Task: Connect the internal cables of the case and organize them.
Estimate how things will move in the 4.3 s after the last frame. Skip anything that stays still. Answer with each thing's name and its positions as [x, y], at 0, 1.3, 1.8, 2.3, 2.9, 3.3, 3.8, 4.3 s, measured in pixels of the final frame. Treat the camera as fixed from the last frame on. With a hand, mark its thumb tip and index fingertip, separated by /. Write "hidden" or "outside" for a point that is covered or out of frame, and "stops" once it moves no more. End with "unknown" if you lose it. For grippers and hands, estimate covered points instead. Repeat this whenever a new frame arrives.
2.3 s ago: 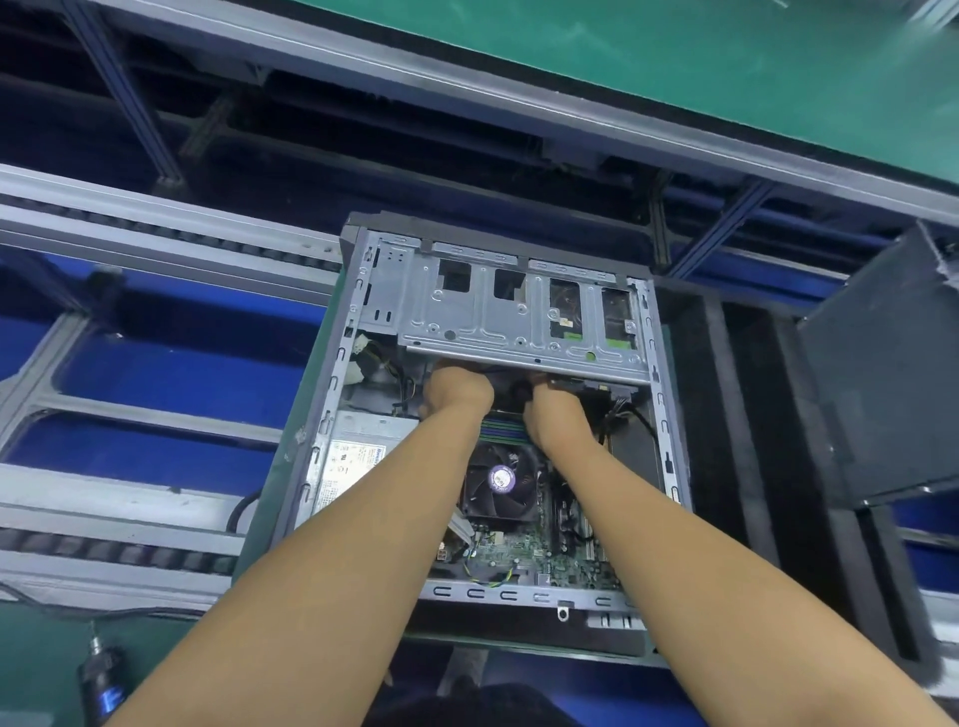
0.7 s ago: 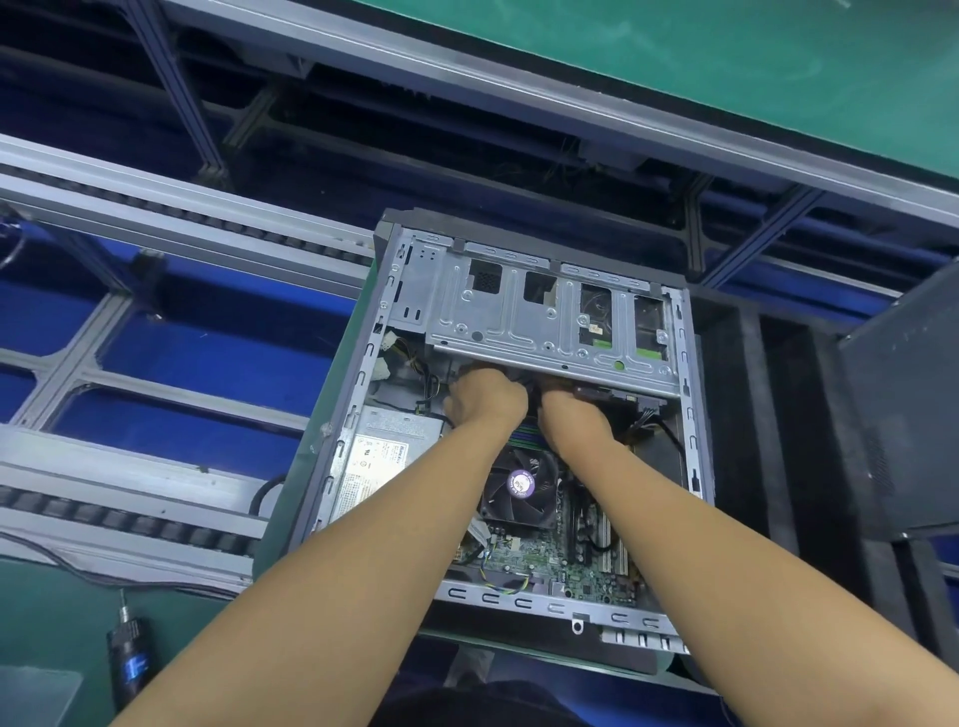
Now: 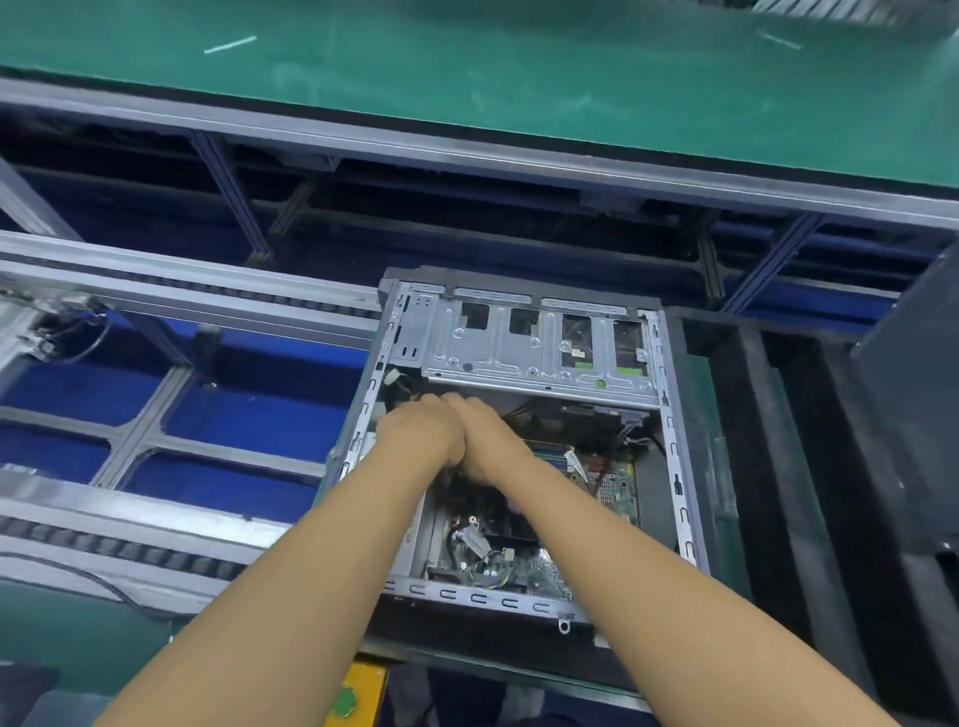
yellow and black power cable with white connectors: [400, 385] [490, 414] [525, 436] [514, 431] [470, 402] [479, 411] [486, 415] [491, 409]
left hand: [432, 445]/[418, 398] [484, 465]/[486, 458] [521, 448]/[513, 432] [505, 444]/[493, 439] [513, 411]/[479, 445] [484, 436]/[493, 431] [504, 418]/[493, 424] [516, 418]/[513, 436]
right hand: [449, 454]/[439, 415] [489, 468]/[498, 402] [536, 446]/[515, 421] [530, 434]/[525, 431] [497, 431]/[499, 439] [528, 452]/[535, 437] [528, 453]/[534, 421] [531, 424]/[528, 432]

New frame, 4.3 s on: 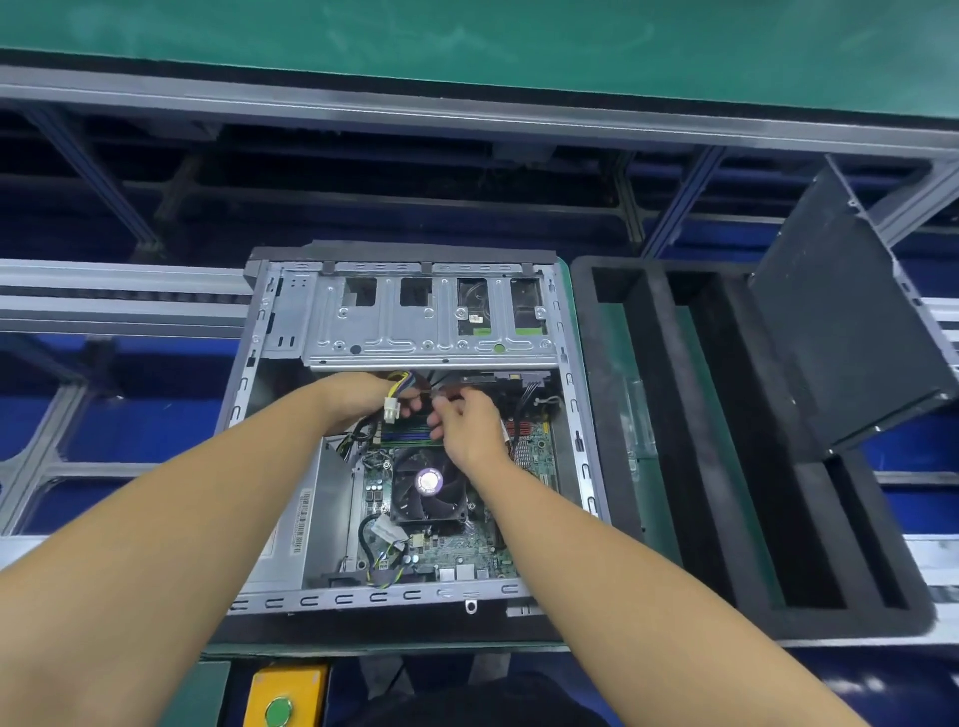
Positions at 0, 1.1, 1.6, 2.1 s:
yellow and black power cable with white connectors: [399, 388] [406, 393] [420, 389] [436, 396]
left hand: [422, 394]/[419, 414] [458, 416]/[439, 426] [401, 395]/[384, 406] [410, 397]/[397, 401]
right hand: [440, 398]/[439, 406] [447, 454]/[430, 444] [443, 451]/[429, 440] [438, 453]/[425, 441]

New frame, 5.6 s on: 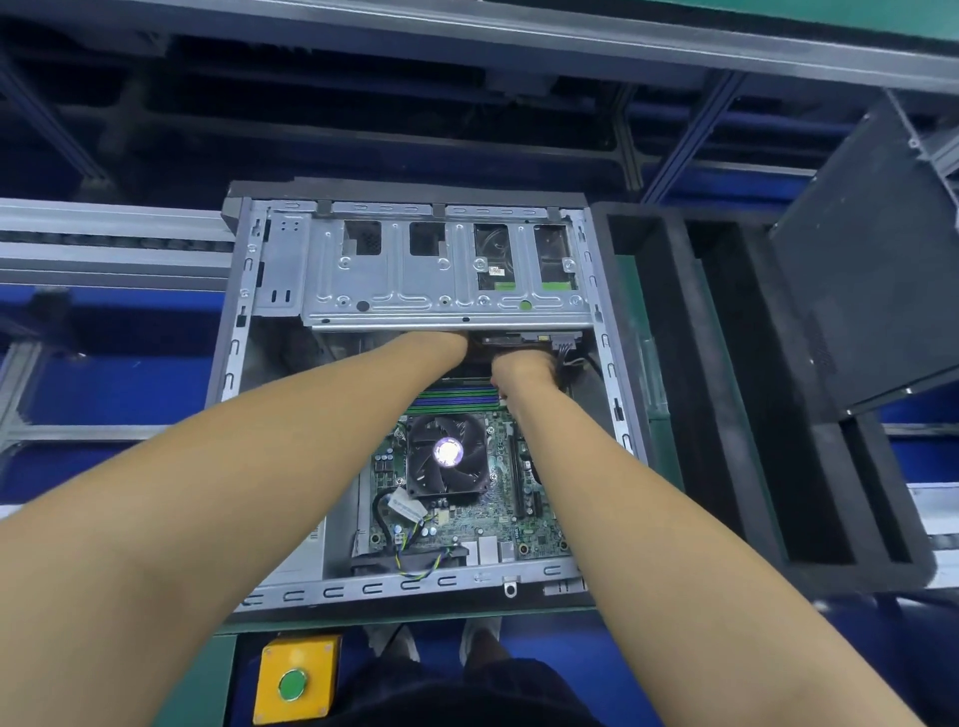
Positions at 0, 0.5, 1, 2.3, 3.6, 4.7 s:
blue SATA cable: hidden hidden hidden hidden [763, 337] [506, 526]

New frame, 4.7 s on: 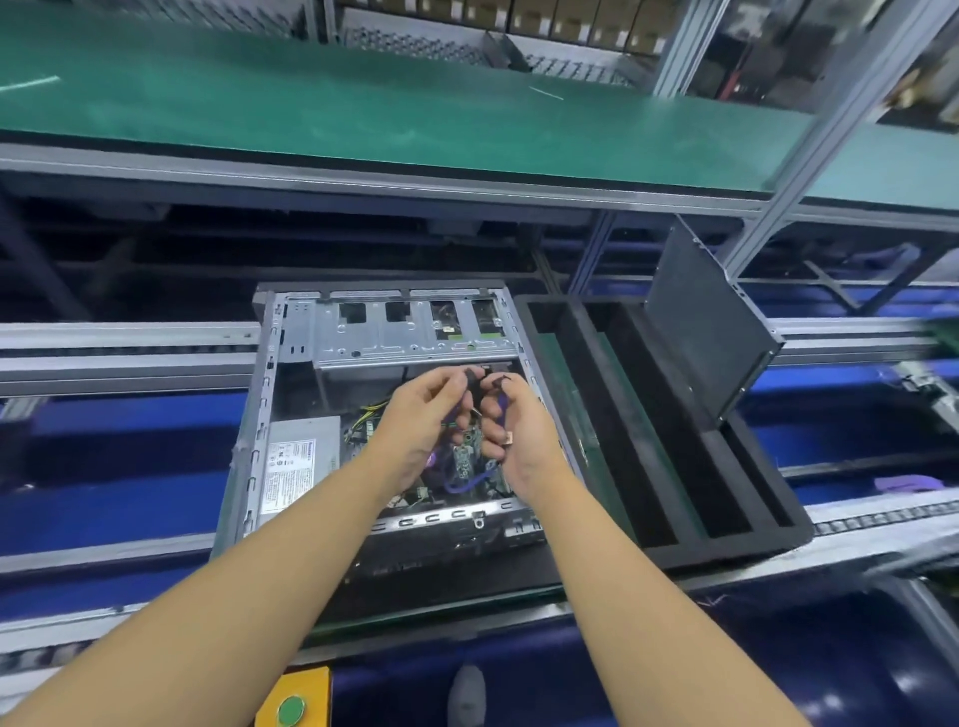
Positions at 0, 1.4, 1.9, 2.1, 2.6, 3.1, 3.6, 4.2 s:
blue SATA cable: [470, 480] [483, 428] [489, 440] [493, 437] [476, 465] [472, 455] hidden hidden
left hand: [462, 379]/[482, 378] [491, 371]/[490, 372] [488, 378]/[487, 375] [489, 373]/[491, 376] [456, 392]/[461, 388] [490, 381]/[488, 378] stops
right hand: [495, 386]/[483, 388] [503, 411]/[492, 408] [504, 409]/[485, 406] [505, 409]/[486, 405] [488, 412]/[486, 398] [489, 387]/[488, 394] [489, 387]/[488, 402] [485, 384]/[493, 401]

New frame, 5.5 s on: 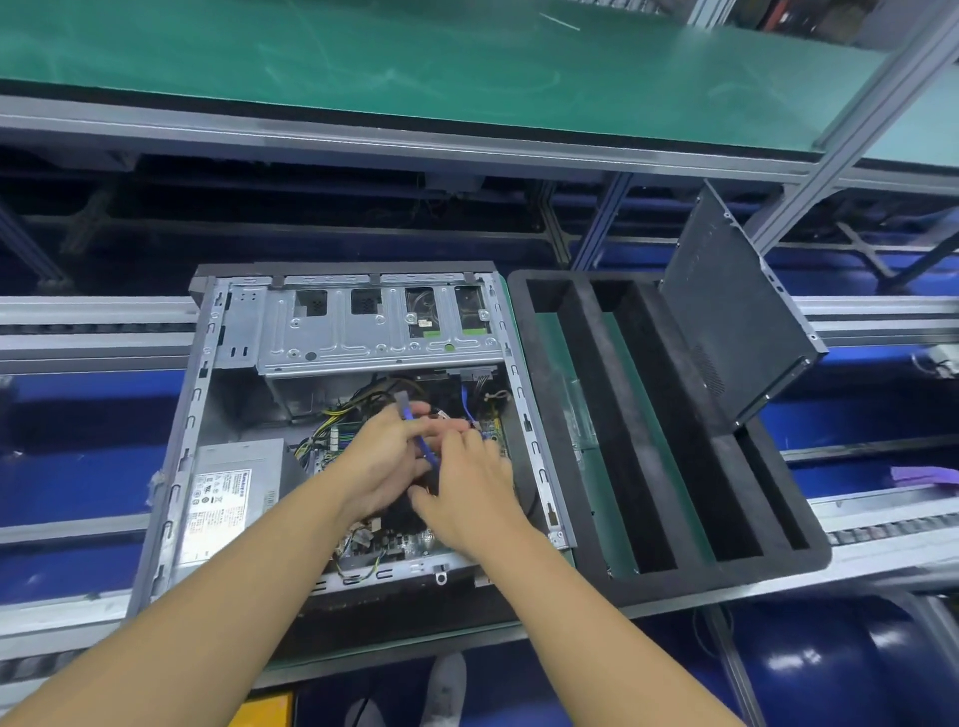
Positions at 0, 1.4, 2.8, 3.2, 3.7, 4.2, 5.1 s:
blue SATA cable: [430, 445] [481, 419] [476, 405] [472, 398] stops
left hand: [434, 424]/[433, 408] [464, 485]/[452, 477] [442, 455]/[445, 431] stops
right hand: [415, 480]/[434, 448] [479, 483]/[466, 478] [475, 421]/[479, 425] [481, 415]/[482, 418] [481, 417]/[482, 418] [470, 415]/[474, 418] [470, 417]/[473, 428]

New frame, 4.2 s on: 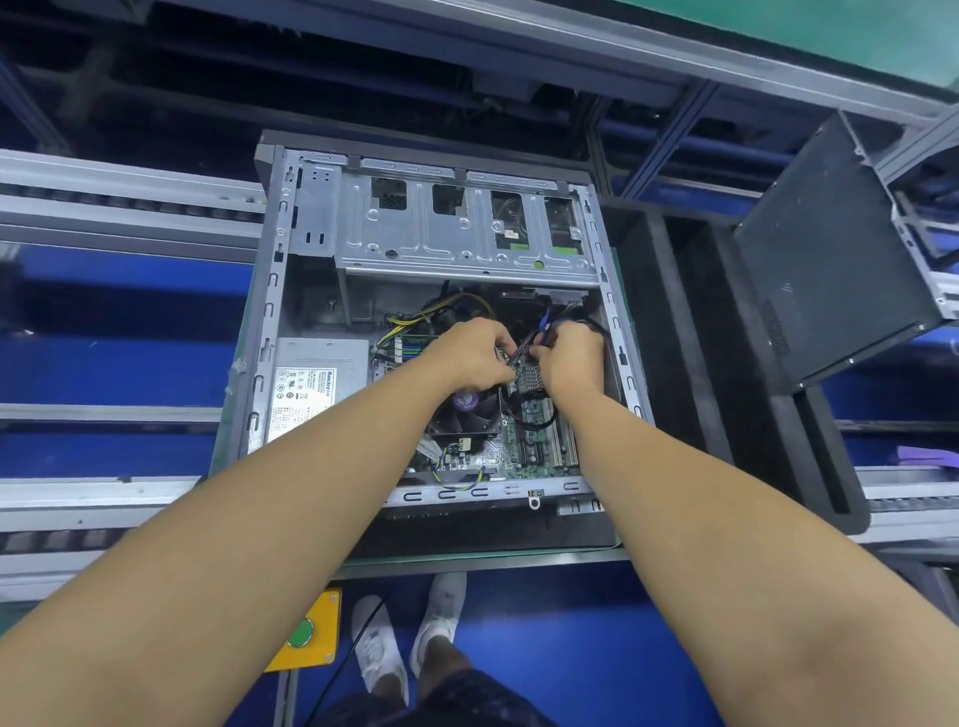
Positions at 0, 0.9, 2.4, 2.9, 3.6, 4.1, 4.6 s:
blue SATA cable: [542, 324] [545, 325] [548, 350] [558, 363] hidden hidden hidden
left hand: [512, 373]/[516, 352] [516, 374]/[516, 353] [547, 366]/[535, 346] [413, 300]/[438, 290] outside outside outside
right hand: [538, 344]/[541, 347] [538, 345]/[541, 358] [542, 389]/[557, 360] [431, 350]/[435, 333] outside outside outside

